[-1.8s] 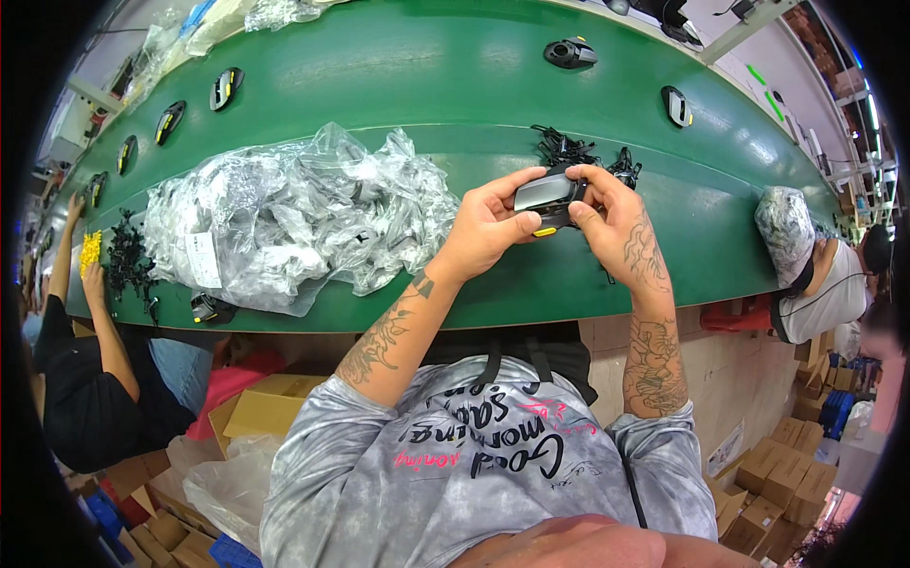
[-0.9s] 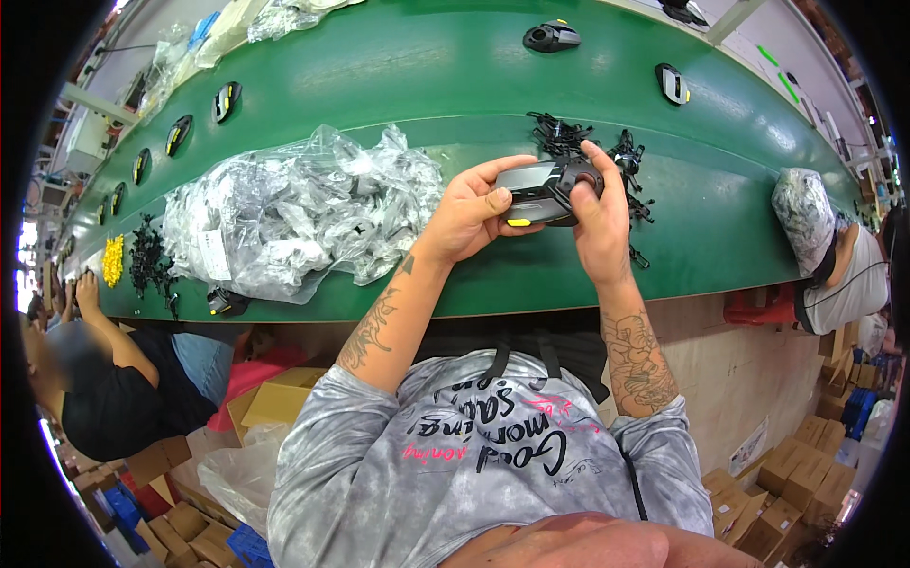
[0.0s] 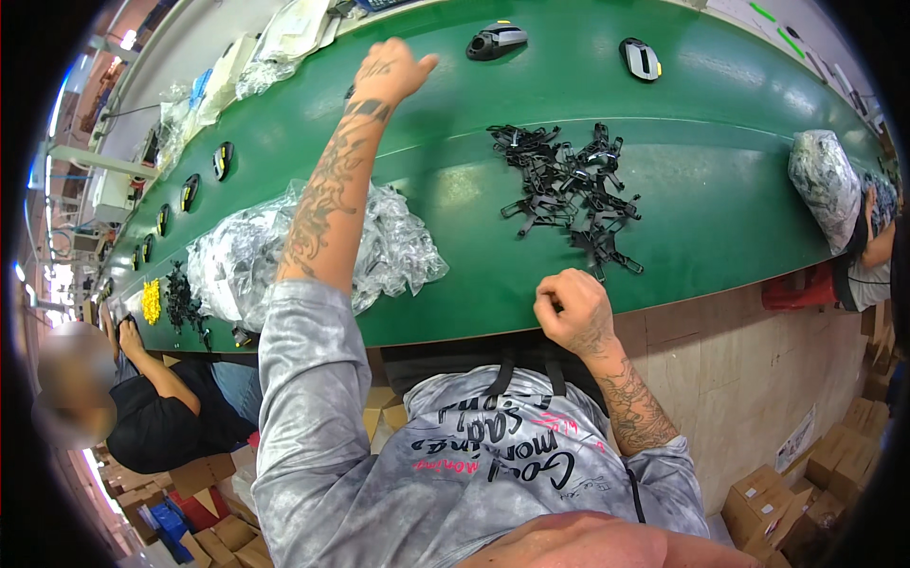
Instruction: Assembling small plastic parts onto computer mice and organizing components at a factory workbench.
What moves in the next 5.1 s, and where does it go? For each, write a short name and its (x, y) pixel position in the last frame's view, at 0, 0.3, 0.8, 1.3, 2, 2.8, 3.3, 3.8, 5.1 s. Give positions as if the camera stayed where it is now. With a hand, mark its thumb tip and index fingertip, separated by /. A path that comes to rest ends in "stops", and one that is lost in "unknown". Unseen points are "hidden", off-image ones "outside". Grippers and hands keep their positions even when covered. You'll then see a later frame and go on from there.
black and gray computer mouse: (307, 159) (270, 150) stops
black and gray computer mouse: (496, 41) (483, 59) (463, 87) (490, 244) (504, 208) (492, 189) (504, 188) (503, 189) (515, 211)
small black plastic clip: hidden hidden hidden hidden (582, 216) (503, 192) (504, 193) (493, 195) hidden
left hand: (433, 60)/(395, 53) (505, 26)/(467, 6) (474, 48)/(450, 34) (479, 222)/(479, 175) (475, 208)/(485, 174) (461, 210)/(472, 163) (475, 219)/(477, 168) (476, 224)/(470, 166) (471, 245)/(484, 192)
right hand: (547, 292)/(548, 292) (535, 303)/(535, 299) (544, 296)/(545, 293) (613, 170)/(622, 160) (577, 225)/(586, 226) (495, 206)/(495, 194) (515, 182)/(529, 188) (504, 187)/(523, 192) (486, 200)/(512, 192)

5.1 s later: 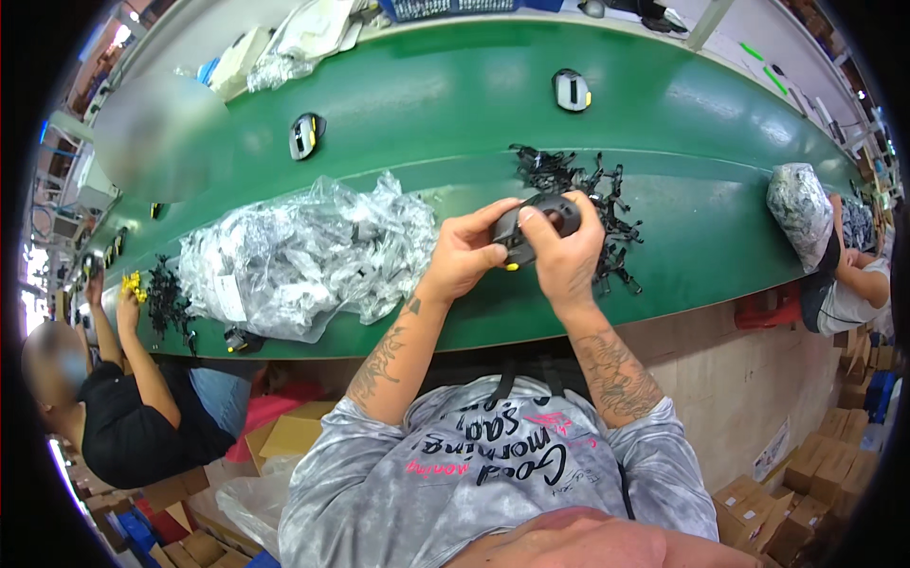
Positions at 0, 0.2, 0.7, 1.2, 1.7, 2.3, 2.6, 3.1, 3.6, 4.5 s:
black and gray computer mouse: (532, 227) (521, 221) (411, 109) (369, 108) stops
black and gray computer mouse: (572, 91) (572, 91) (572, 91) (565, 78) (568, 232) (530, 242) (520, 236) (518, 244) (507, 238) (507, 268)
small black plastic clip: hidden hidden hidden hidden hidden (630, 182) (656, 181) (545, 244) (530, 245) hidden
left hand: (505, 253)/(516, 206) (515, 254)/(515, 202) (449, 115)/(409, 112) (566, 89)/(527, 75) (523, 256)/(526, 198) (515, 259)/(524, 208) (516, 263)/(524, 207) (519, 267)/(528, 215) (519, 250)/(521, 211) (522, 275)/(530, 224)
right hand: (524, 212)/(544, 208) (535, 210)/(564, 195) (560, 303)/(574, 284) (540, 319)/(541, 316) (603, 274)/(601, 264) (629, 193)/(630, 178) (641, 190)/(647, 172) (549, 253)/(548, 227) (534, 246)/(571, 197) (552, 237)/(561, 211)

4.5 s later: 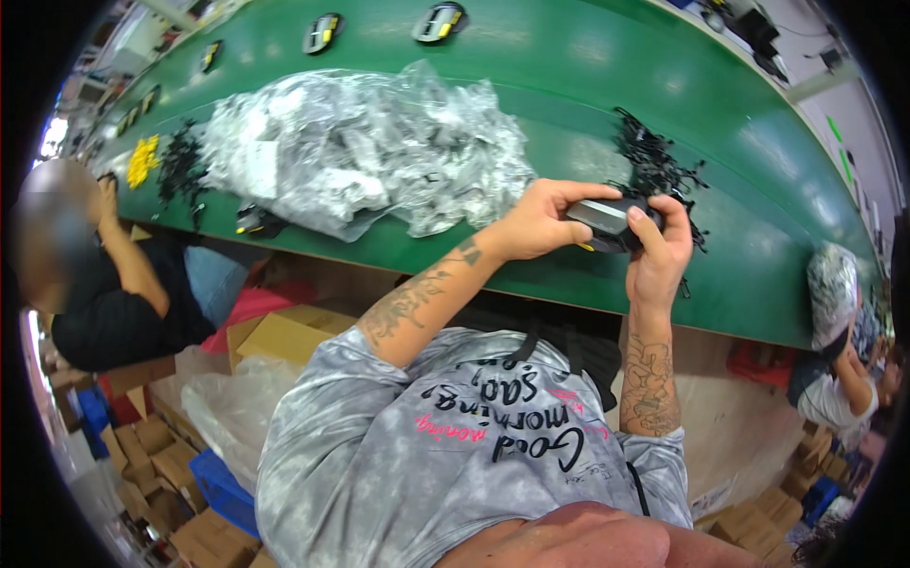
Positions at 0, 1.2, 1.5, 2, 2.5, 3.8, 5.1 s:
black and gray computer mouse: (611, 223) outside stops
crumpled clear plastic bags: hidden (542, 126) (612, 230) (628, 220) (653, 143) (567, 229) (561, 252)
small clear plastic bag: hidden hidden hidden hidden hidden (601, 199) (623, 184)
left hand: (596, 237)/(612, 190) (522, 143)/(514, 140) (598, 217)/(586, 234) (575, 174)/(560, 217) (555, 153)/(574, 195) (595, 194)/(610, 180) (606, 217)/(597, 232)
right hand: (632, 210)/(643, 189) (583, 243)/(588, 237) (631, 235)/(616, 226) (663, 239)/(649, 253) (694, 146)/(713, 190) (617, 200)/(622, 190) (646, 202)/(635, 228)

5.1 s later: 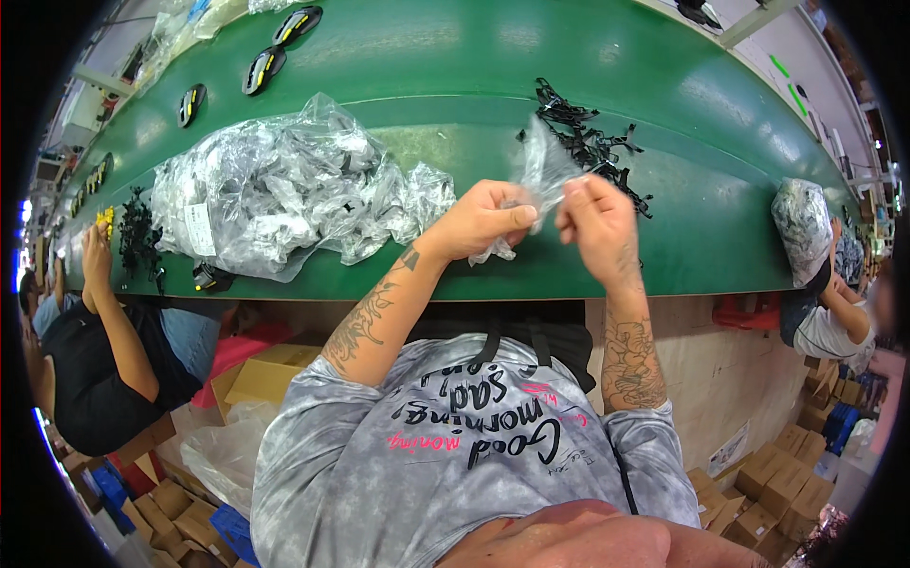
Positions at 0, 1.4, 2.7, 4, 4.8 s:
crumpled clear plastic bags: (493, 250) (482, 254) (486, 248) (486, 216) (480, 236)
small clear plastic bag: hidden (433, 169) (524, 190) (608, 130) hidden
left hand: (532, 205)/(529, 222) (533, 214)/(530, 223) (524, 194)/(523, 205) (505, 188)/(488, 173) (481, 150)/(499, 148)
right hand: (571, 181)/(566, 210) (439, 150)/(446, 136) (583, 155)/(574, 167) (666, 100)/(667, 116) (405, 167)/(395, 157)

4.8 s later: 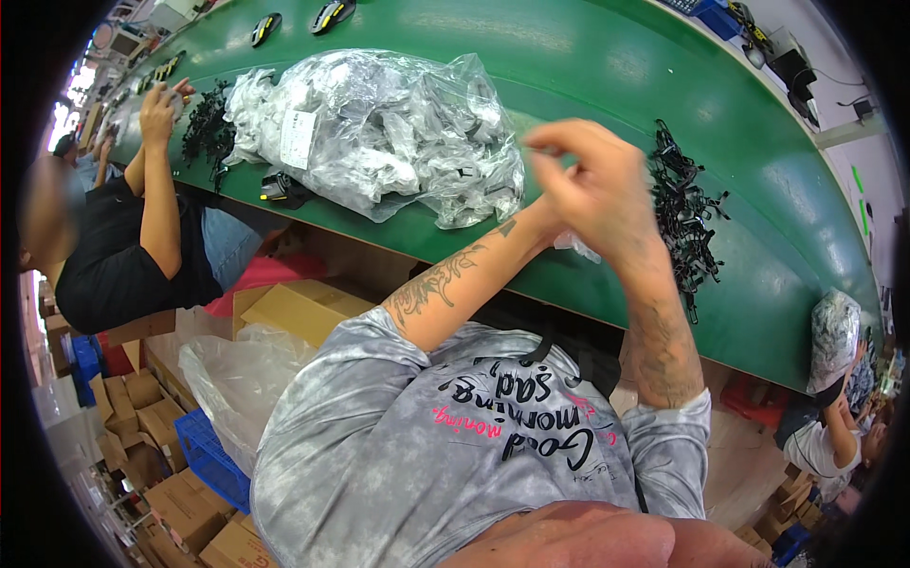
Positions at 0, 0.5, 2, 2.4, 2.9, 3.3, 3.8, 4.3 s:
crumpled clear plastic bags: (576, 246) (583, 232) (584, 236) (600, 229) (620, 198) (586, 229) (589, 244) (585, 230)
small clear plastic bag: hidden (638, 150) (723, 202) (703, 164) hidden hidden hidden hidden
small clear plastic bag: hidden hidden hidden hidden hidden (643, 139) (624, 184) (687, 215)
left hand: (606, 168)/(620, 172) (610, 170)/(624, 190) (616, 181)/(616, 185) (615, 173)/(629, 174) (620, 190)/(637, 189) (618, 189)/(629, 162) (626, 196)/(625, 190) (612, 181)/(584, 188)
right hand: (552, 157)/(546, 143) (658, 147)/(660, 165) (747, 200)/(756, 212) (740, 189)/(746, 197) (512, 176)/(503, 163) (655, 154)/(662, 161) (649, 202)/(661, 194) (723, 194)/(736, 186)

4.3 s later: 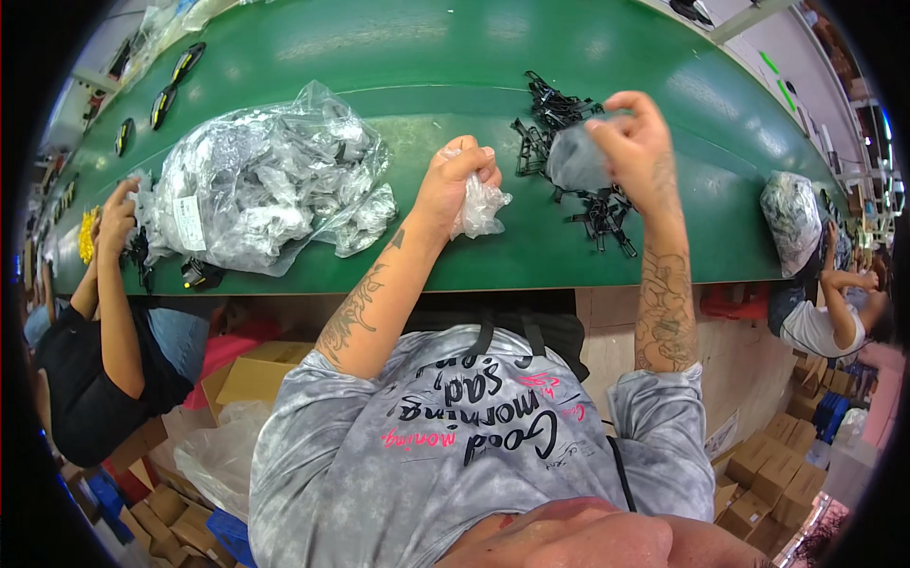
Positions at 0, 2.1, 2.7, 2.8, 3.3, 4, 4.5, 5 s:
crumpled clear plastic bags: (481, 209) (484, 243) (490, 227) (490, 222) (489, 224) (477, 216) (479, 210) (482, 231)
small clear plastic bag: hidden (533, 214) (631, 128) (631, 126) hidden hidden hidden hidden
small clear plastic bag: hidden hidden hidden hidden hidden (459, 144) (509, 157) (536, 190)
left hand: (491, 151)/(466, 169) (529, 204)/(534, 199) (518, 158)/(529, 190) (515, 157)/(528, 189) (491, 143)/(524, 145) (480, 152)/(499, 141) (484, 139)/(500, 160) (518, 194)/(515, 190)
right hand: (611, 121)/(623, 109) (519, 162)/(518, 153) (653, 104)/(654, 103) (670, 104)/(672, 103) (501, 188)/(502, 177) (475, 129)/(477, 131) (599, 180)/(604, 172) (555, 166)/(553, 176)

